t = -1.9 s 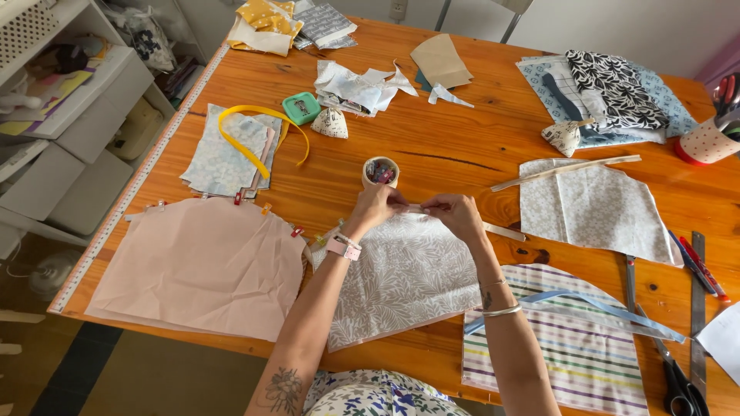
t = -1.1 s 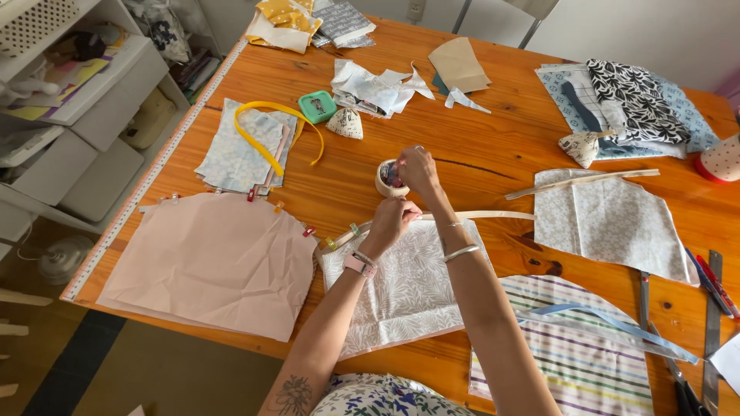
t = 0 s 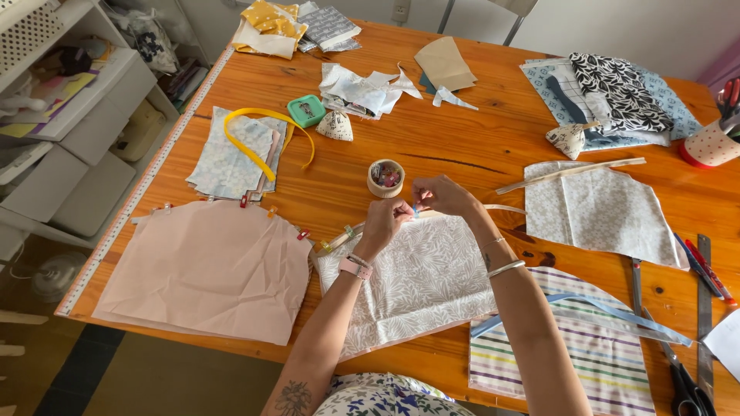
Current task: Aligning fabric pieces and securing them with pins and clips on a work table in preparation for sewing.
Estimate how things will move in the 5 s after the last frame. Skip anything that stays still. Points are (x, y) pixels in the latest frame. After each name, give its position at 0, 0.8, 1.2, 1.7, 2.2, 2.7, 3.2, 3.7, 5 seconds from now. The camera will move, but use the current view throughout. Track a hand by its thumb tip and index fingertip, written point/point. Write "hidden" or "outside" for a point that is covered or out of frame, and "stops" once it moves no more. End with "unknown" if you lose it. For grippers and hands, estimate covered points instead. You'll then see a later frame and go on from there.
grey leaf-print fabric piece: (410, 281) (406, 283) (407, 282) (405, 283) (394, 283) (397, 284) (395, 283) (405, 285) (403, 286)
beige zipper: (425, 213) (425, 213) (425, 212) (425, 211) (397, 211) (400, 211) (398, 211) (405, 213) (410, 213)
left hand: (413, 217)/(414, 212) (416, 221)/(410, 208) (423, 221)/(417, 213) (431, 210)/(429, 210) (416, 208)/(415, 205) (416, 211)/(412, 212) (416, 209)/(415, 208) (429, 212)/(428, 209) (428, 214)/(425, 209)
right hand: (416, 206)/(416, 201) (440, 217)/(441, 211) (438, 215)/(441, 211) (437, 214)/(444, 210) (380, 165)/(384, 166) (392, 164)/(383, 160) (382, 173)/(382, 170) (431, 193)/(429, 193) (465, 217)/(465, 211)

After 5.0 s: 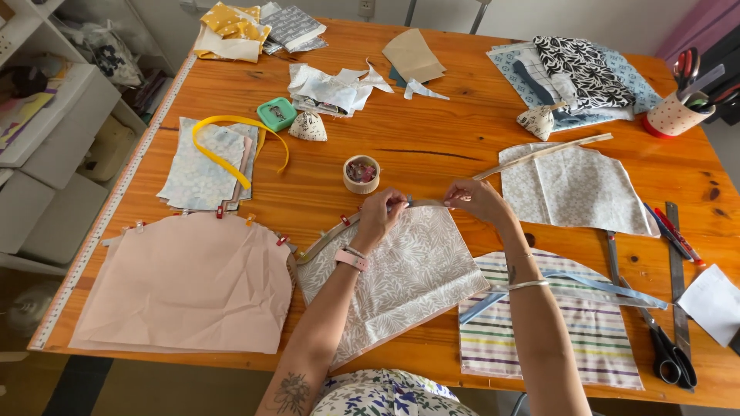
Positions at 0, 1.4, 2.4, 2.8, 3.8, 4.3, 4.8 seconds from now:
grey leaf-print fabric piece: (391, 277) (376, 275) (403, 275) (402, 276) (429, 296) (421, 285) (419, 295)
beige zipper: (391, 206) (369, 204) (385, 206) (383, 208) (429, 226) (420, 224) (448, 238)
pink lining fabric piece: hidden hidden hidden hidden hidden (338, 304) (362, 237)
left hand: (408, 204)/(406, 199) (414, 197)/(410, 175) (434, 205)/(432, 204) (435, 204)/(431, 204) (376, 240)/(379, 232) (349, 241)/(341, 208) (375, 257)/(364, 238)
right hand: (444, 204)/(444, 198) (358, 171)/(360, 165) (439, 197)/(437, 179) (436, 203)/(432, 188) (485, 242)/(476, 235) (485, 227)/(481, 220) (390, 230)/(386, 222)

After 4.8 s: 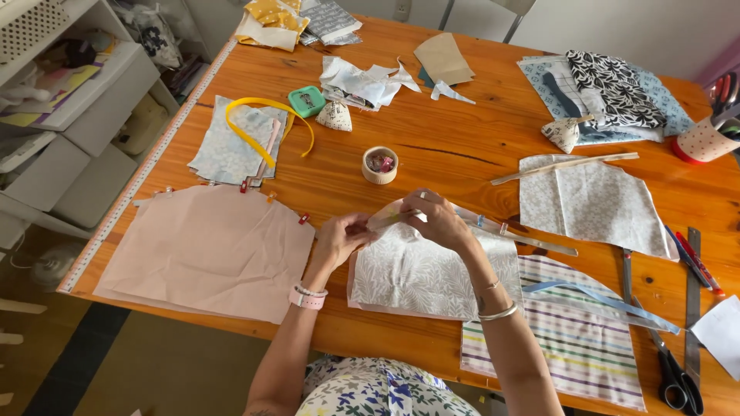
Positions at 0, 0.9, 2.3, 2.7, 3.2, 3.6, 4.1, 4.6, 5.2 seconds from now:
grey leaf-print fabric piece: (428, 268) (404, 282) (404, 282) (404, 282) (404, 282) (404, 282) (404, 282) (404, 282) hidden
beige zipper: (462, 214) (507, 250) stops
pink lining fabric piece: (376, 222) (345, 219) (433, 254) (401, 279) (394, 281) (400, 259) (396, 263) stops
yellow sewing clip: (337, 210) (337, 210) (337, 210) (337, 210) (337, 210) (337, 210) hidden hidden (322, 202)
left hand: (386, 242)/(378, 224) (365, 239)/(362, 230) (351, 230)/(343, 229) (339, 228)/(328, 226) (344, 229)/(327, 211) (332, 221)/(321, 210) (326, 216)/(326, 212) (333, 220)/(329, 213) (330, 220)/(323, 213)
right hand: (404, 219)/(401, 209) (356, 235)/(368, 172) (473, 235)/(476, 225) (367, 237)/(365, 212) (363, 213)/(358, 207) (353, 218)/(347, 212) (354, 217)/(351, 204) (351, 217)/(345, 205) (328, 204)/(330, 202)

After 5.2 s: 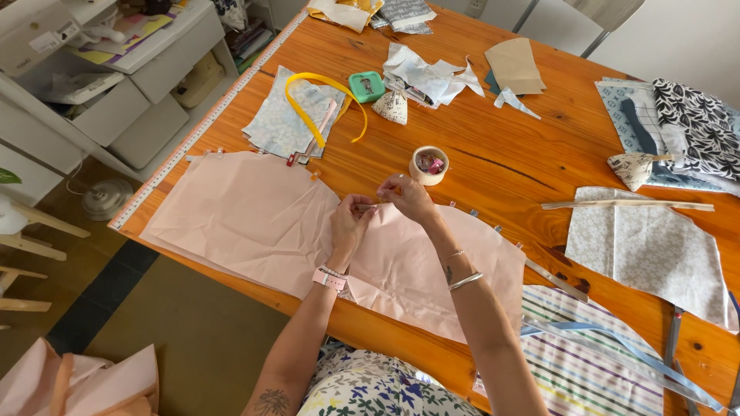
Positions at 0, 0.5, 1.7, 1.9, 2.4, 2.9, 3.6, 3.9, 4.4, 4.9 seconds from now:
yellow sewing clip: (383, 195) (380, 206) hidden hidden hidden hidden hidden hidden (378, 221) (378, 221)
left hand: (376, 211)/(370, 202) (377, 210)/(370, 203) (402, 213)/(405, 212) (401, 214)/(404, 213) (399, 215)/(401, 211) (423, 210)/(418, 213) (423, 215)/(425, 216) (423, 215)/(424, 215) (438, 219)/(439, 203) (442, 215)/(444, 216)
right hand: (377, 194)/(379, 193) (377, 196)/(379, 195) (409, 202)/(407, 200) (413, 195)/(411, 189) (426, 214)/(425, 194) (435, 218)/(430, 200) (434, 203)/(433, 199) (431, 206)/(430, 200) (450, 216)/(449, 206) (451, 204)/(453, 200)

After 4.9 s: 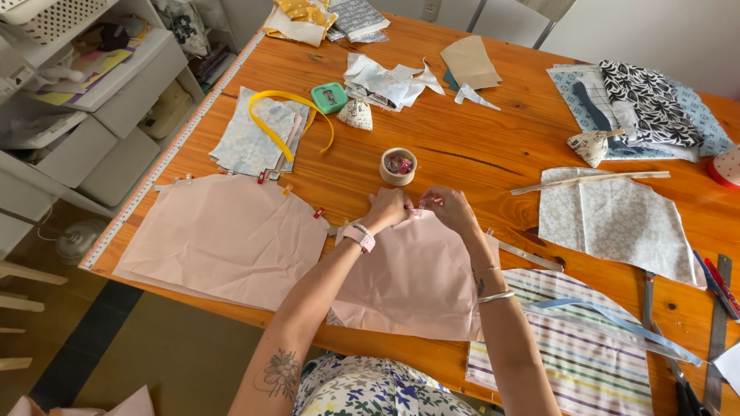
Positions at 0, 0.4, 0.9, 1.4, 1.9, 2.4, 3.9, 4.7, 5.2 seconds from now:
beige zipper: (526, 255) (526, 255) (527, 253) (532, 255) (526, 250) (526, 248) (539, 253) (536, 251) (537, 244)
left hand: (412, 215)/(414, 215) (410, 212)/(414, 212) (409, 216)/(412, 215) (431, 224)/(426, 216) (430, 218)/(427, 218) (429, 217)/(425, 219) (450, 228)/(447, 225) (452, 226)/(445, 226) (467, 235)/(463, 224)
right hand: (420, 203)/(421, 198) (421, 200)/(423, 198) (426, 210)/(430, 196) (442, 212)/(442, 206) (440, 207)/(440, 201) (437, 202)/(440, 197) (461, 222)/(461, 213) (458, 220)/(460, 209) (467, 230)/(464, 218)

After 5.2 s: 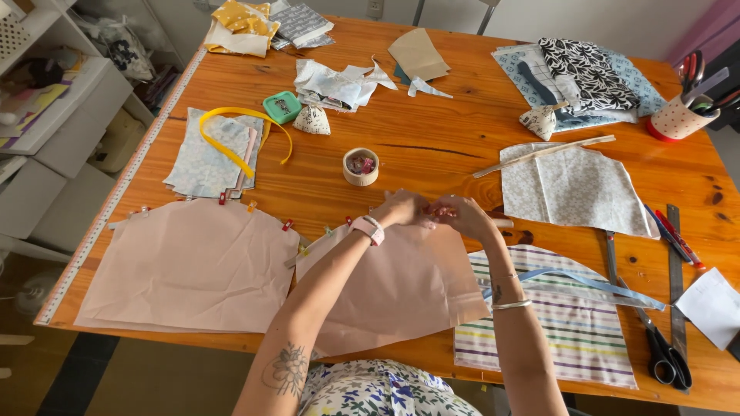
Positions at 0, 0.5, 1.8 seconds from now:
beige zipper: (501, 223) (456, 222) hidden
left hand: (434, 226)/(429, 215) (436, 221)/(436, 221) (354, 250)/(342, 243)
right hand: (432, 220)/(427, 210) (440, 214)/(437, 205) (452, 223)/(449, 214)

